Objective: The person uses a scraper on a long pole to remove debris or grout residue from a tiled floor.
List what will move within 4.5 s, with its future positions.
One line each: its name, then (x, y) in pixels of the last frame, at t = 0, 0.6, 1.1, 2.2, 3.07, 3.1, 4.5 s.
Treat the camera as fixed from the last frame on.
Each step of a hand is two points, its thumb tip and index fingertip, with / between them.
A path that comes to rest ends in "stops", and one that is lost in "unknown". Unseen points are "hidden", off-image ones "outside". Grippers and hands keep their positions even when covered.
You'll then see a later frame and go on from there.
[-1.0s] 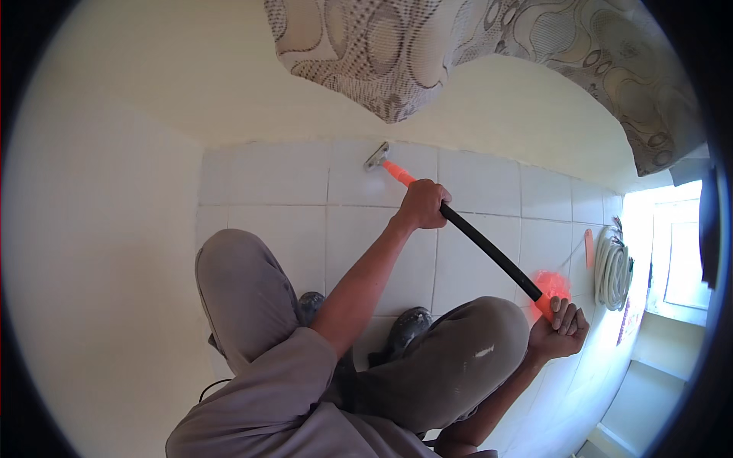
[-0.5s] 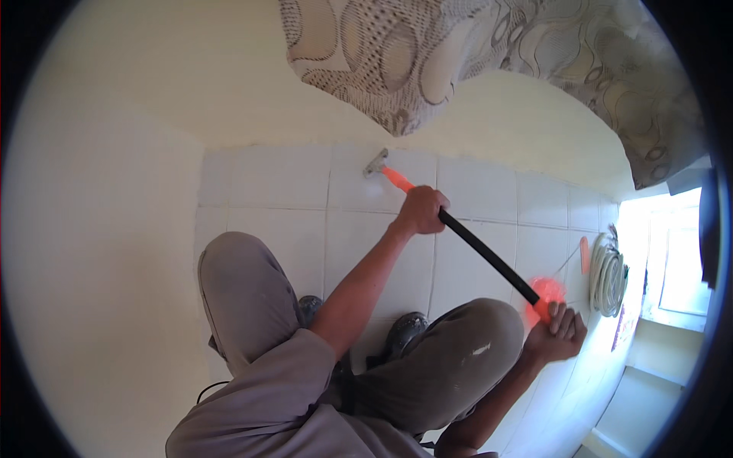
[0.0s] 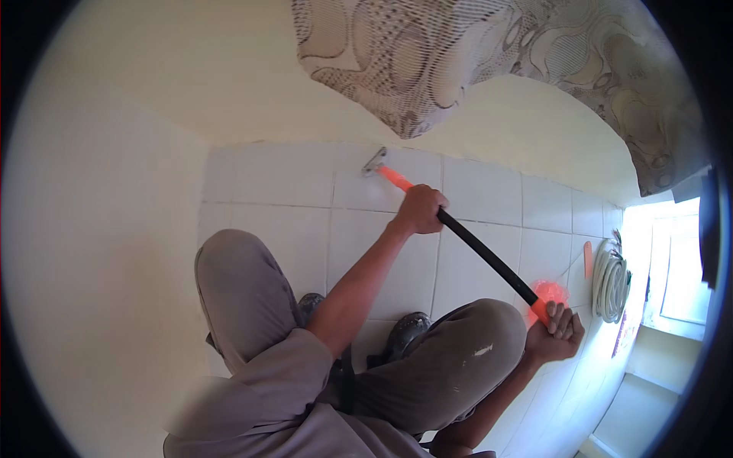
black and orange long-handled scraper: (471, 239) (481, 246) (477, 241) (451, 223) (460, 233) (457, 230) (537, 313)
left hand: (437, 214)/(434, 212) (443, 221)/(442, 218) (440, 215)/(438, 212) (412, 202)/(409, 199) (414, 201)/(412, 199) (413, 200)/(412, 198) (510, 260)/(509, 255)
right hand: (579, 315)/(568, 339) (582, 323)/(571, 345) (584, 316)/(573, 339) (566, 282)/(559, 308) (566, 296)/(555, 319) (566, 295)/(556, 318) (577, 420)/(557, 435)

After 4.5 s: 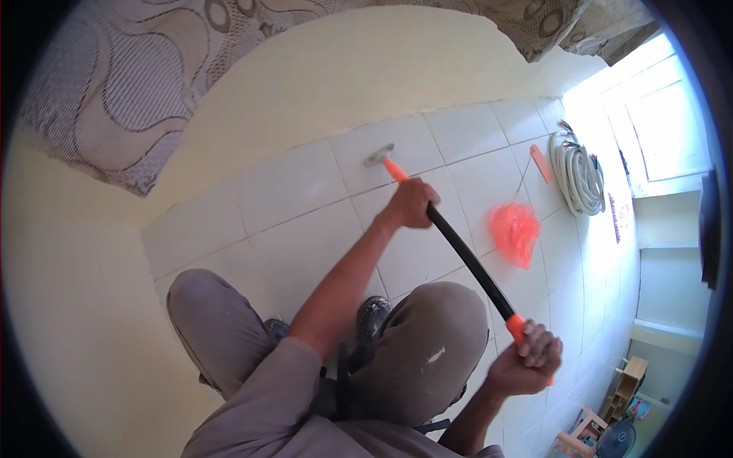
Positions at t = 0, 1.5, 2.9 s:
black and orange long-handled scraper: (462, 248) (505, 287) (472, 296)
left hand: (426, 208)/(421, 205) (474, 249)/(471, 247) (456, 261)/(446, 261)
right hand: (555, 340)/(537, 361) (574, 388)/(561, 399) (547, 406)/(531, 421)

